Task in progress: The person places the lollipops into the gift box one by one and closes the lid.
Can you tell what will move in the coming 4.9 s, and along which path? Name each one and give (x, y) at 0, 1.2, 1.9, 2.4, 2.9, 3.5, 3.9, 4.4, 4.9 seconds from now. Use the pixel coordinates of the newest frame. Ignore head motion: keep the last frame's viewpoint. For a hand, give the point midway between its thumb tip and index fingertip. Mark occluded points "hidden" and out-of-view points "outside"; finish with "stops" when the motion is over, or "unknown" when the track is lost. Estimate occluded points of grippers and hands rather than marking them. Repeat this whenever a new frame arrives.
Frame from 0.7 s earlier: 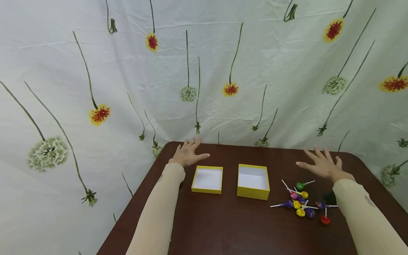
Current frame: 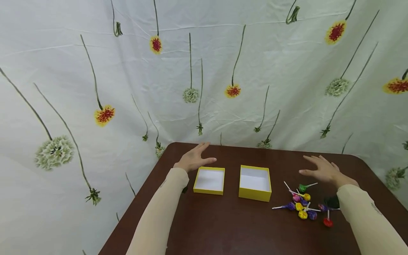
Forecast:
green lollipop: (303, 188) (303, 188) (303, 188) (303, 188) (302, 188) (302, 188) (302, 187) (300, 183) (298, 180)
left hand: (205, 151) (223, 161) (231, 171) (235, 179) (235, 184) stops
right hand: (293, 163) (292, 174) (294, 181) (293, 185) (293, 186) (291, 186) (291, 185) (290, 181) (288, 179)

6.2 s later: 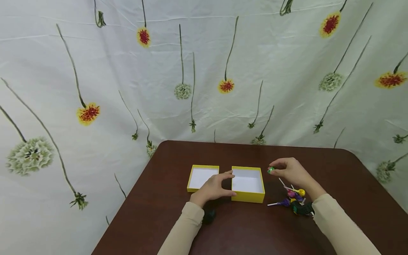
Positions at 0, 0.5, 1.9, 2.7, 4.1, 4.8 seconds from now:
green lollipop: (271, 170) (260, 171) (238, 183) (236, 187) stops
right hand: (260, 169) (250, 170) (229, 183) (227, 188) (230, 183) (274, 171)

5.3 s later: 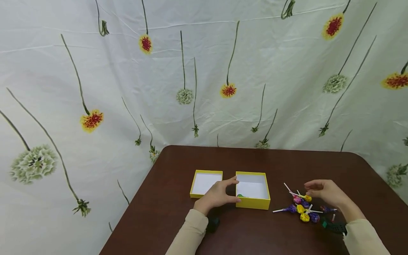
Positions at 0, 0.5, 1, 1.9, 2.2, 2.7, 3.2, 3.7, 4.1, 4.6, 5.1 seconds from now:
yellow and red lollipop: (308, 198) (308, 197) (307, 197) (307, 188) (306, 181) (300, 175) (293, 168) (281, 166) (270, 167) (254, 173) (247, 179)
right hand: (296, 189) (297, 195) (297, 196) (297, 187) (295, 180) (291, 174) (283, 165) (272, 163) (260, 164) (245, 173) (238, 179)

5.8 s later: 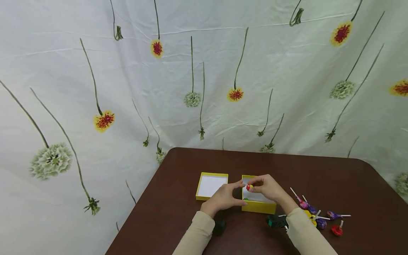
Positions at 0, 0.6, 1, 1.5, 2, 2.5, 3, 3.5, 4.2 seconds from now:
yellow and red lollipop: (249, 188) (247, 189) (246, 191) (245, 192) (246, 194) stops
right hand: (239, 187) (238, 189) (237, 191) (237, 192) (237, 193) (238, 193) (238, 188) (261, 179) (285, 188)

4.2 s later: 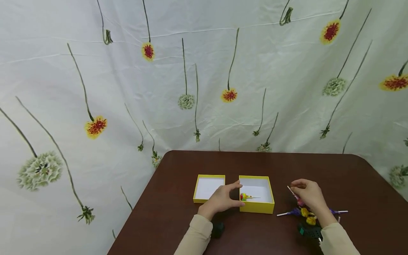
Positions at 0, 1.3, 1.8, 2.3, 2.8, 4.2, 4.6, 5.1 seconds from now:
pink lollipop: (300, 202) (300, 202) (300, 200) (299, 197) (298, 191) (283, 177) (269, 179) (257, 180)
right hand: (282, 186) (286, 201) (285, 197) (285, 196) (286, 191) (272, 174) (259, 177) (249, 180)

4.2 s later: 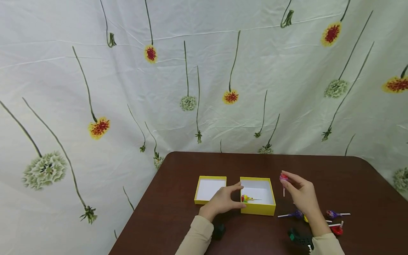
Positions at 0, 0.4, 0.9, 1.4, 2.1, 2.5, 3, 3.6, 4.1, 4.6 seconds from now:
pink lollipop: (284, 178) (270, 180) (258, 181) (251, 185) (246, 187) (246, 190) (245, 193) stops
right hand: (273, 175) (260, 178) (250, 181) (243, 185) (237, 187) (237, 189) (236, 192) (236, 192) (236, 189) (244, 182)

